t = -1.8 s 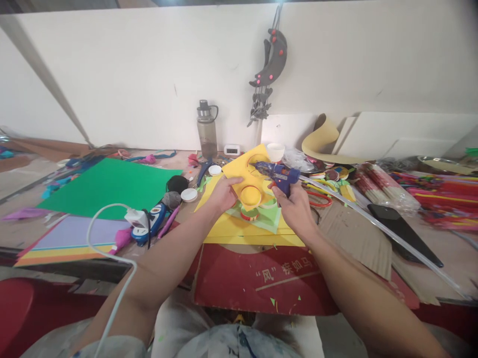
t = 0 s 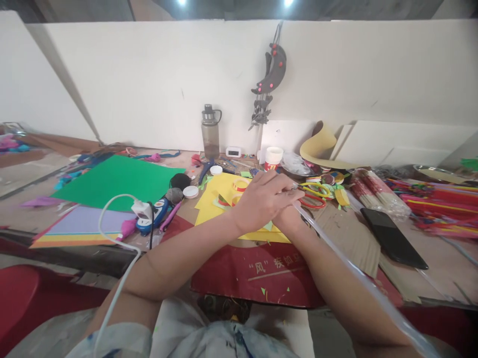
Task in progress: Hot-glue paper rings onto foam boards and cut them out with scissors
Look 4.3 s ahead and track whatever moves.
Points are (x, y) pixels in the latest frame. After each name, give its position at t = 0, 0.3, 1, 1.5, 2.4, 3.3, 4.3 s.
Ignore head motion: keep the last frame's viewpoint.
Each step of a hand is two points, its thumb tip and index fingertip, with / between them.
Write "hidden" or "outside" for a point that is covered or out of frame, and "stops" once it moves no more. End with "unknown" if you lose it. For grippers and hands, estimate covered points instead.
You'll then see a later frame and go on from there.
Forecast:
yellow foam board with two paper rings: (238, 192) (238, 192) (240, 196) (240, 187) (249, 188) (246, 187) (250, 188)
left hand: (295, 197)/(304, 200) (300, 201)/(309, 190) (231, 185)/(231, 183) (233, 174)/(230, 172) (242, 179)/(244, 175) (238, 179)/(242, 172) (239, 191)/(249, 170)

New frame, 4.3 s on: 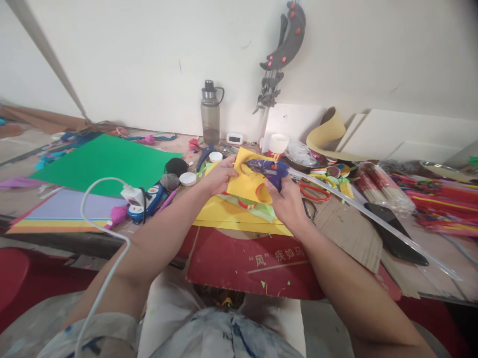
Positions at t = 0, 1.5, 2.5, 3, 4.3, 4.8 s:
yellow foam board with two paper rings: (252, 177) (254, 178) (262, 166) (264, 162) (259, 157) (253, 155)
left hand: (241, 180)/(252, 157) (241, 154)/(255, 157) (233, 154)/(248, 154) (243, 161)/(250, 159) (236, 154)/(254, 152) (236, 155)/(249, 154)
right hand: (266, 182)/(266, 177) (271, 180)/(271, 173) (259, 187)/(261, 181) (274, 178)/(275, 172) (268, 181)/(269, 175) (268, 181)/(270, 177)

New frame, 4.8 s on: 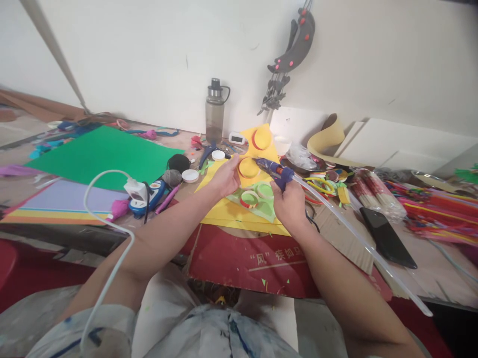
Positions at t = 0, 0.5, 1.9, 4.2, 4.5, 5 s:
yellow foam board with two paper rings: (257, 155) (260, 150) (246, 155) hidden hidden (232, 162)

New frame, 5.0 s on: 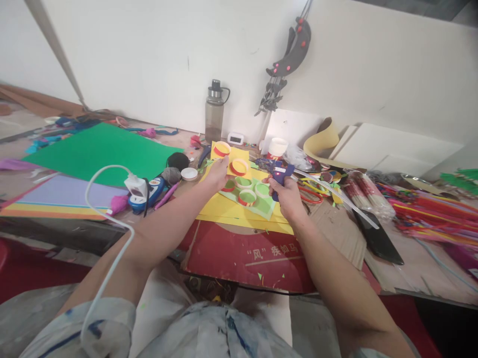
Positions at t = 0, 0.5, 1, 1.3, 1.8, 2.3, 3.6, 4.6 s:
yellow foam board with two paper rings: (231, 161) (234, 171) (236, 186) stops
blue hot glue gun with long glue stick: (278, 172) (282, 169) (282, 169) (280, 163) (265, 174) (266, 175) (278, 168) (280, 167)
left hand: (229, 155)/(233, 158) (231, 157)/(222, 169) (258, 167)/(259, 166) (239, 154)/(238, 159) (246, 155)/(249, 157) (247, 162)/(251, 162) (265, 189)/(264, 190) (261, 287)/(259, 289)
right hand: (268, 178)/(271, 180) (271, 173)/(278, 179) (274, 176)/(275, 177) (273, 175)/(275, 169) (275, 181)/(267, 170) (273, 182)/(267, 172) (272, 177)/(274, 170) (271, 174)/(273, 170)

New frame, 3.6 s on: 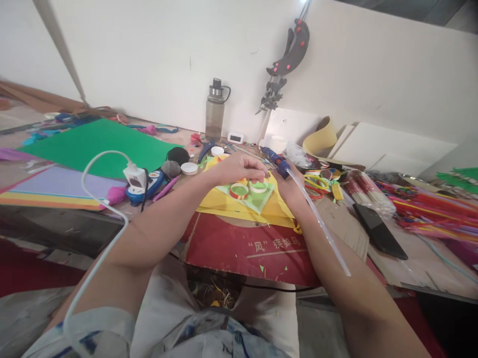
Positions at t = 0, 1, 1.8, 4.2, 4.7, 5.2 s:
yellow foam board with two paper rings: (222, 160) (222, 160) (222, 160) (235, 157) stops
blue hot glue gun with long glue stick: (278, 162) (280, 161) (279, 162) (281, 161) (282, 160) (334, 186)
left hand: (266, 178)/(264, 181) (263, 278)/(261, 279) (262, 272)/(256, 291) (225, 157)/(220, 164) unknown
right hand: (272, 171)/(274, 165) (271, 168)/(274, 165) (270, 169)/(273, 168) (273, 167)/(273, 167) (273, 162)/(280, 166) (331, 191)/(329, 201)

